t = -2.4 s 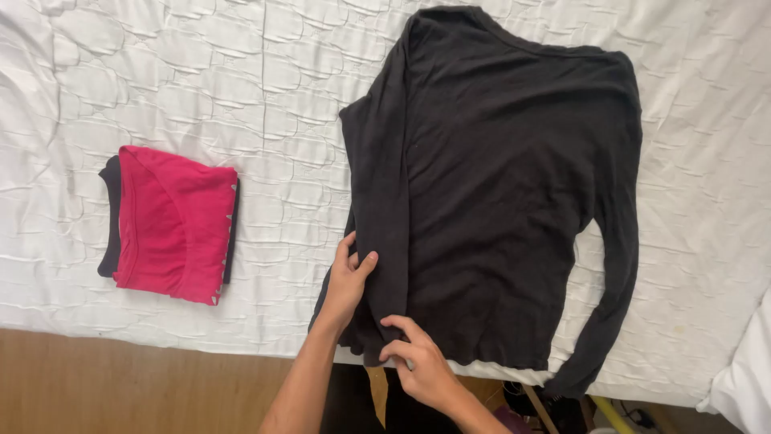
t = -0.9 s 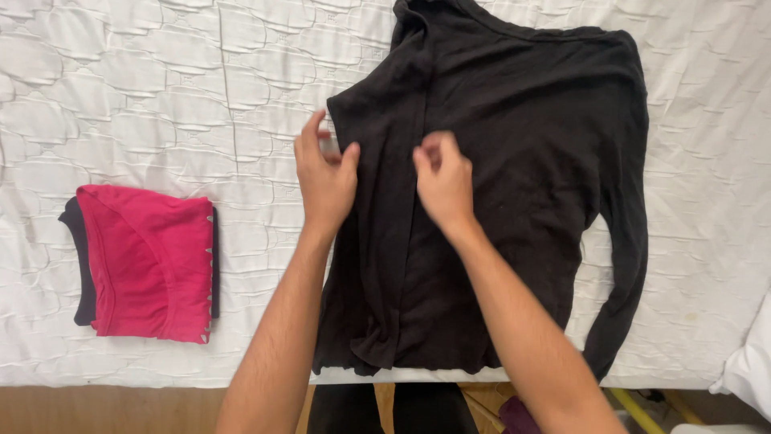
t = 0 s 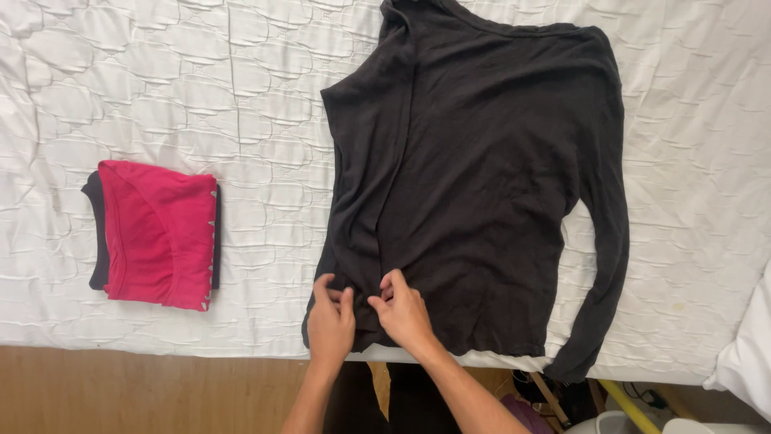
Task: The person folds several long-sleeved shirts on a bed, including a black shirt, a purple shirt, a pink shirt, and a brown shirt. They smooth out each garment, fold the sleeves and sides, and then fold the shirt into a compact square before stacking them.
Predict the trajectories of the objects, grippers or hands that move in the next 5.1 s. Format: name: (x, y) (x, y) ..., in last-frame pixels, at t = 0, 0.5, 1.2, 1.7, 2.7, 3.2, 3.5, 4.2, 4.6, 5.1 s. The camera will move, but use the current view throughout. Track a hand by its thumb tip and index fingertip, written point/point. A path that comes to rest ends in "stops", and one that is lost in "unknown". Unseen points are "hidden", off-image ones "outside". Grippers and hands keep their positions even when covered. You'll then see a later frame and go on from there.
black long-sleeved shirt: (464, 181) (466, 188) (480, 196) (495, 176) (505, 165) (498, 145) (526, 151) (530, 185) (509, 178) (502, 176)
left hand: (348, 291)/(330, 276) (358, 312)/(337, 290) (428, 254)/(422, 227) (563, 253)/(595, 233) (610, 242)/(623, 237) (650, 188)/(669, 193) (643, 161)/(674, 156) (627, 88)/(639, 77) (583, 93)/(592, 67) (592, 79)/(609, 64)
right hand: (371, 297)/(385, 289) (374, 322)/(370, 305) (533, 254)/(535, 249) (658, 236)/(672, 235) (566, 329)/(577, 334) (683, 318)/(682, 318) (743, 365)/(769, 357) (565, 358)/(559, 330) (529, 373)/(528, 342) (549, 304)/(552, 294)

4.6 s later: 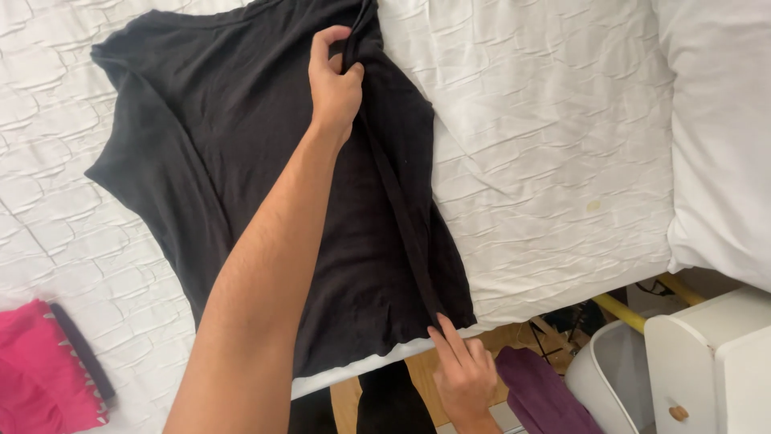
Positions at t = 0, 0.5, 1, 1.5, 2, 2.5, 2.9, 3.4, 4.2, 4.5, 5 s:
black long-sleeved shirt: (319, 193) (310, 195) (315, 180) (291, 175) (305, 205) (274, 208) (244, 191) (239, 180) (297, 182) (316, 192) (326, 184)
left hand: (358, 70)/(348, 42) (356, 53)/(364, 29) (332, 16)/outside (389, 139)/(363, 109) (418, 281)/(401, 259) (228, 332)/(177, 332) (207, 338)/(163, 345) (227, 344)/(215, 325) (358, 334)/(347, 300) (318, 248)/(302, 209) (415, 138)/(390, 90)
right hand: (450, 358)/(434, 330) (426, 290)/(428, 278) (435, 201)/(437, 184) (447, 256)/(460, 239) (461, 287)/(470, 267) (272, 229)/(271, 194) (86, 153)/(79, 124) (75, 125)/(116, 103) (242, 105)/(224, 60) (367, 162)/(361, 132) (445, 259)/(464, 241)

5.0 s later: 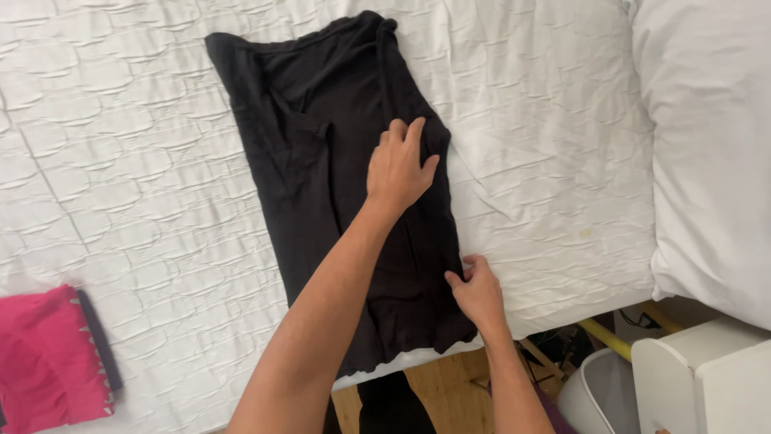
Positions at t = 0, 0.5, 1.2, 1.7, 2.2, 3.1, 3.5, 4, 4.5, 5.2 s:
black long-sleeved shirt: (352, 193) (366, 195) (331, 201) (320, 208) (328, 219) (334, 219) (320, 215) (311, 183) (309, 174) (318, 267)
left hand: (436, 160)/(419, 118) (441, 131)/(431, 126) (276, 145)/(291, 131) (293, 240)/(263, 220) (320, 356)/(284, 330) (333, 388)/(325, 354) (316, 343)/(330, 336) (284, 220)/(283, 232) (317, 231)/(330, 203) (335, 304)/(340, 293)
right hand: (451, 272)/(469, 257) (447, 317)/(457, 294) (354, 365)/(347, 320) (338, 391)/(335, 370) (379, 344)/(397, 304) (392, 360)/(389, 340) (400, 317)/(391, 315) (358, 199)/(363, 190) (336, 280)/(313, 252) (369, 368)/(329, 342)

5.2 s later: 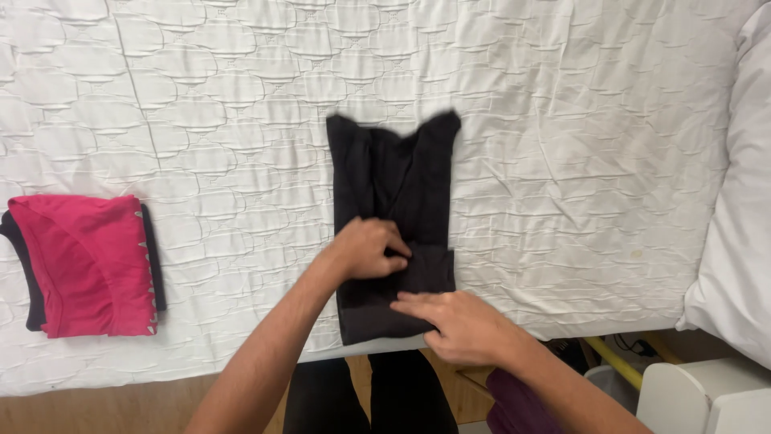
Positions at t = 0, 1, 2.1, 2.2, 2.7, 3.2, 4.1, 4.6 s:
black long-sleeved shirt: (394, 223) (394, 185) (300, 281) (265, 286) (87, 284) (38, 324) (45, 307) (45, 307)
left hand: (399, 264)/(403, 255) (393, 190)/(386, 151) (211, 319)/(236, 273) (159, 346)/(191, 291) outside outside outside outside
right hand: (439, 328)/(398, 296) (405, 172)/(413, 135) (332, 305)/(301, 279) (294, 310)/(263, 284) (70, 311)/(97, 261) (126, 342)/(154, 307) outside outside

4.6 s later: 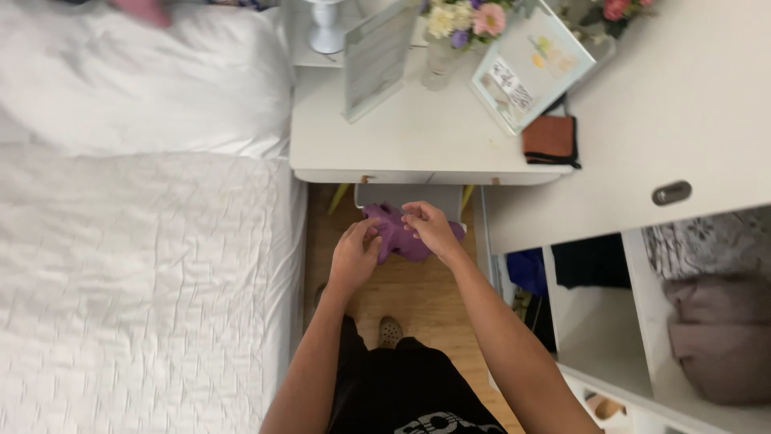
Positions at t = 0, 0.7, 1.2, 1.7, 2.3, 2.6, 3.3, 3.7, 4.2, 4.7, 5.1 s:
purple collared shirt: (400, 236) (413, 199) (393, 208) (263, 344) outside outside outside outside outside outside outside
left hand: (378, 240)/(376, 221) (396, 191)/(377, 188) (384, 221)/(394, 206) (207, 393)/(216, 357) outside outside outside outside unknown
right hand: (409, 217)/(403, 210) (447, 204)/(445, 196) (422, 201)/(409, 177) (293, 310)/(284, 302) outside outside outside outside outside outside outside

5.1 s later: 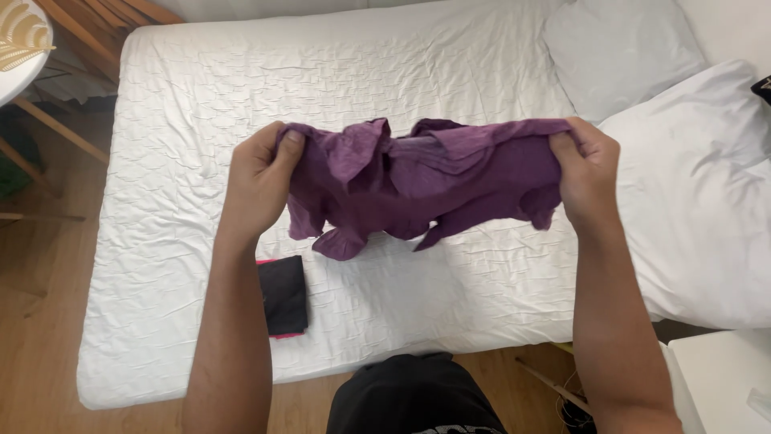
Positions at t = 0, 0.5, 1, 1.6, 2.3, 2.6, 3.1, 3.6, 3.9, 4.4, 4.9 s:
purple collared shirt: (410, 183) (452, 215) (457, 217) (432, 221) (390, 219) (374, 222) (401, 335) (406, 332) (406, 257) (402, 226) (398, 234)
left hand: (297, 132)/(303, 148) (354, 154)/(346, 156) (424, 187)/(421, 178) (447, 180)/(453, 189) (407, 161)/(421, 166) (284, 156)/(298, 158) (248, 326)/(243, 324) (255, 245)/(248, 246) (340, 144)/(329, 144) (355, 148)/(353, 150) (351, 180)/(345, 168)
right hand: (550, 132)/(539, 137) (515, 136)/(490, 150) (534, 144)/(493, 152) (432, 263)/(420, 201) (419, 204)/(412, 191) (490, 164)/(486, 161) (580, 321)/(580, 304) (626, 250)/(629, 236) (511, 167)/(506, 164) (451, 149)/(447, 147) (450, 166)/(450, 157)

